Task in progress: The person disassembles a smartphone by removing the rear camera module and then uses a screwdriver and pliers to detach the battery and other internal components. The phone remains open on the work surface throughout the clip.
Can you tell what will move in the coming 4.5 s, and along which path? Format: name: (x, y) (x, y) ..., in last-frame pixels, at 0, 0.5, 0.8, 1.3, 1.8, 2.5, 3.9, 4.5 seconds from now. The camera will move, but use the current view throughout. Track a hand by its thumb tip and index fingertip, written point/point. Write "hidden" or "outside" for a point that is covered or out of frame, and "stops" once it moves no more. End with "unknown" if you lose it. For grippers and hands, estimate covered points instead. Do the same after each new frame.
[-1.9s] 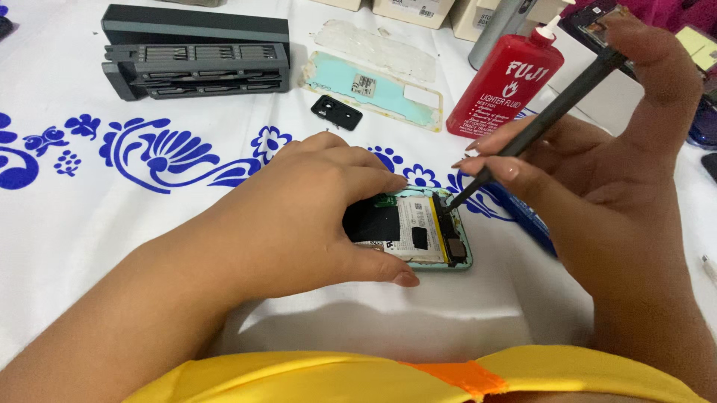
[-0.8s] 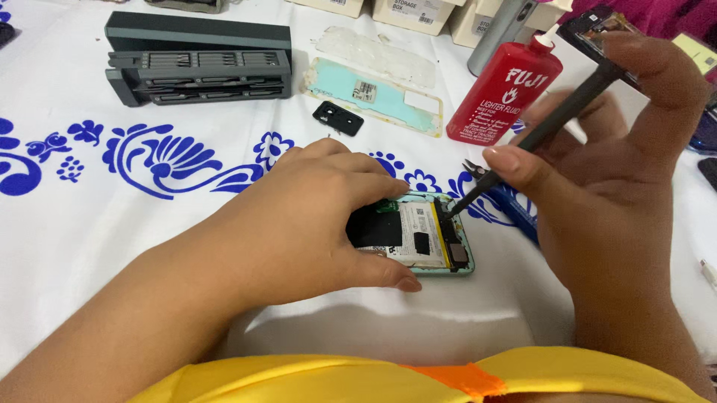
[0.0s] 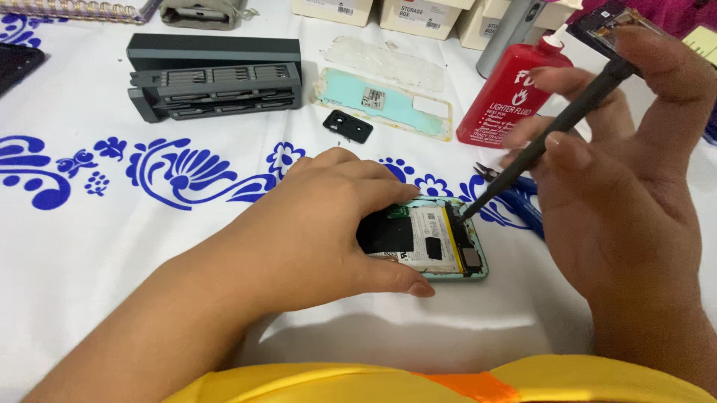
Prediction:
dark gray precision screwdriver: (546, 138) (545, 143) (544, 141) (541, 140) (541, 136) (570, 127) (567, 165) (568, 168)
left hand: (415, 303)/(411, 195) (417, 304)/(415, 197) (417, 303)/(415, 198) (415, 304)/(413, 199) (418, 306)/(416, 199) (437, 227)/(430, 207) (427, 295)/(427, 196) (426, 297)/(423, 196)
right hand: (556, 152)/(628, 69) (533, 171)/(621, 60) (500, 184)/(607, 65) (490, 179)/(588, 42) (490, 185)/(602, 55) (537, 142)/(679, 31) (530, 187)/(643, 92) (531, 182)/(643, 88)

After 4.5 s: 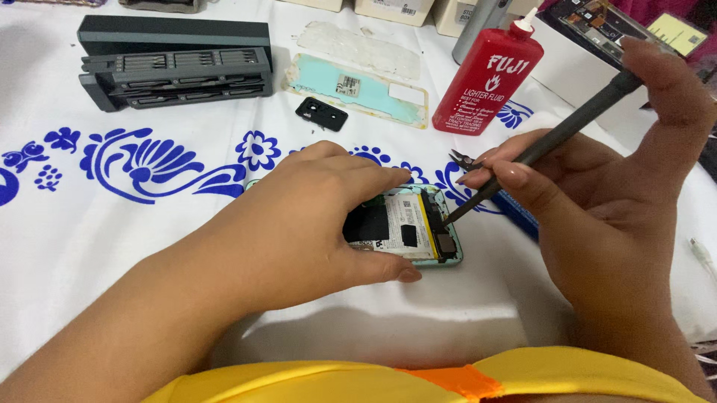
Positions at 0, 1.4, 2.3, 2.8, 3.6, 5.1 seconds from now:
dark gray precision screwdriver: (541, 148) (536, 135) (541, 136) (543, 137) (543, 137) (561, 136)
left hand: (404, 283)/(400, 181) (411, 283)/(403, 181) (412, 286)/(406, 182) (409, 280)/(407, 178) (421, 268)/(412, 168) (411, 230)/(410, 186)
right hand: (506, 163)/(613, 61) (475, 182)/(617, 35) (481, 184)/(624, 30) (493, 174)/(628, 31) (503, 170)/(625, 52) (530, 168)/(657, 63)

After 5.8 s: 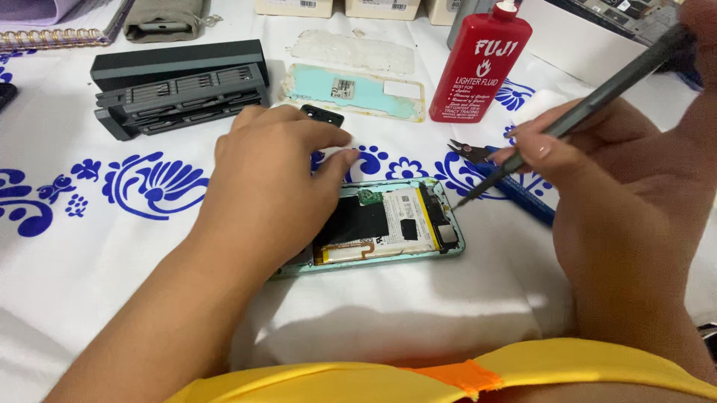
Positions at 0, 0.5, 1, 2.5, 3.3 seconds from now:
dark gray precision screwdriver: (571, 118) (534, 147) (534, 146) (533, 153) (582, 135)
left hand: (349, 160)/(345, 144) (418, 282)/(413, 180) (412, 271)/(429, 222) (399, 273)/(439, 269) (396, 264)/(458, 253)
right hand: (539, 143)/(658, 42) (496, 175)/(616, 36) (506, 172)/(614, 32) (508, 203)/(571, 67) (553, 151)/(601, 55)

